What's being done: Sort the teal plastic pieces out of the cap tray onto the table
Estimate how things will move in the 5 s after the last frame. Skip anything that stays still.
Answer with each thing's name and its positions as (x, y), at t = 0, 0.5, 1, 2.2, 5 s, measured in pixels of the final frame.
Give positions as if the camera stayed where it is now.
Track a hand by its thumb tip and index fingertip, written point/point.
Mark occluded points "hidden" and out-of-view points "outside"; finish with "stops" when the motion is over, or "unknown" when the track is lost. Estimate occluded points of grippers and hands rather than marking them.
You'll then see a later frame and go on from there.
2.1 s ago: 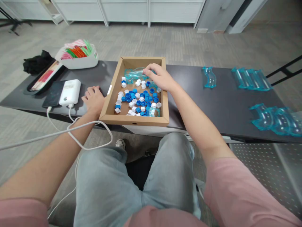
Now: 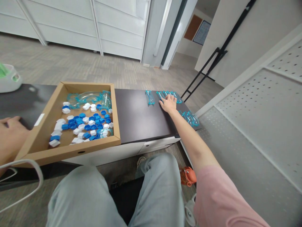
slightly bent teal tube piece: (107, 99) (107, 99) (107, 99) (110, 87) (159, 115)
right hand: (160, 101)/(161, 99) (163, 100)/(164, 97) (158, 95)/(162, 88) (109, 80)/(114, 84) (169, 116)/(171, 115)

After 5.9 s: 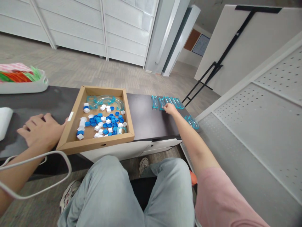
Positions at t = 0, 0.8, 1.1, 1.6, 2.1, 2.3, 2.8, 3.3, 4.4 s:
curved teal elbow piece: (115, 101) (115, 101) (115, 101) (115, 101) (115, 101) (111, 98) (112, 93) (124, 86) (126, 87)
right hand: (164, 108)/(164, 110) (159, 107)/(158, 103) (156, 109)/(156, 105) (153, 105)/(153, 100) (117, 109)/(117, 101) (117, 104)/(115, 101) (121, 93)/(118, 93) (127, 91)/(130, 90) (128, 88)/(129, 87)

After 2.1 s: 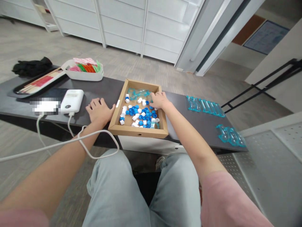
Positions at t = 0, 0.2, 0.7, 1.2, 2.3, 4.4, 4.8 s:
curved teal elbow piece: (146, 94) (146, 93) (148, 88) (160, 83) (162, 84) (219, 132) (219, 132)
right hand: (149, 104)/(150, 97) (151, 99)/(148, 96) (157, 90)/(154, 89) (162, 88)/(165, 88) (165, 85)/(164, 85) (187, 125)/(192, 115) (148, 112)/(145, 108)

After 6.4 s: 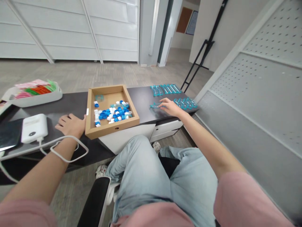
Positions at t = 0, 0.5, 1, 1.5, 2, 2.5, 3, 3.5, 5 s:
curved teal elbow piece: (156, 106) (160, 107) (163, 104) (171, 103) stops
curved teal elbow piece: (124, 106) (124, 106) (124, 106) (124, 106) (124, 106) (124, 106) (124, 106) (119, 105) (160, 104)
right hand: (161, 108)/(157, 108) (167, 109)/(162, 106) (160, 109)/(162, 107) (172, 109)/(170, 107) (172, 110)/(170, 106) (161, 108)/(161, 103) (118, 107)/(117, 103) (121, 106)/(120, 106) (157, 107)/(158, 105)

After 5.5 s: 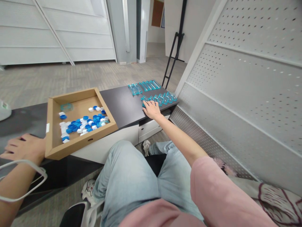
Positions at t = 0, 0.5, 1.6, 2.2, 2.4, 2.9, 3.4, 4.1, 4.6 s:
small square teal connector: (105, 120) (105, 120) (105, 120) (105, 124) (104, 120) (124, 88) (123, 89) (123, 89) hidden
small square teal connector: (67, 107) (67, 107) (67, 107) (67, 107) (67, 107) (67, 107) (67, 107) (68, 106) (121, 89)
left hand: (60, 136)/(29, 126) (61, 136)/(35, 127) (43, 134)/(27, 137) (48, 133)/(29, 136) (49, 134)/(28, 137) (47, 133)/(29, 137) (49, 134)/(29, 136) (50, 134)/(31, 135) (49, 134)/(28, 137)
right hand: (143, 108)/(142, 102) (141, 120)/(138, 113) (138, 154)/(135, 158) (107, 121)/(108, 123) (107, 117)/(106, 119) (125, 87)/(125, 88) (123, 84)/(123, 85) (74, 106)/(73, 107) (125, 93)/(124, 93)

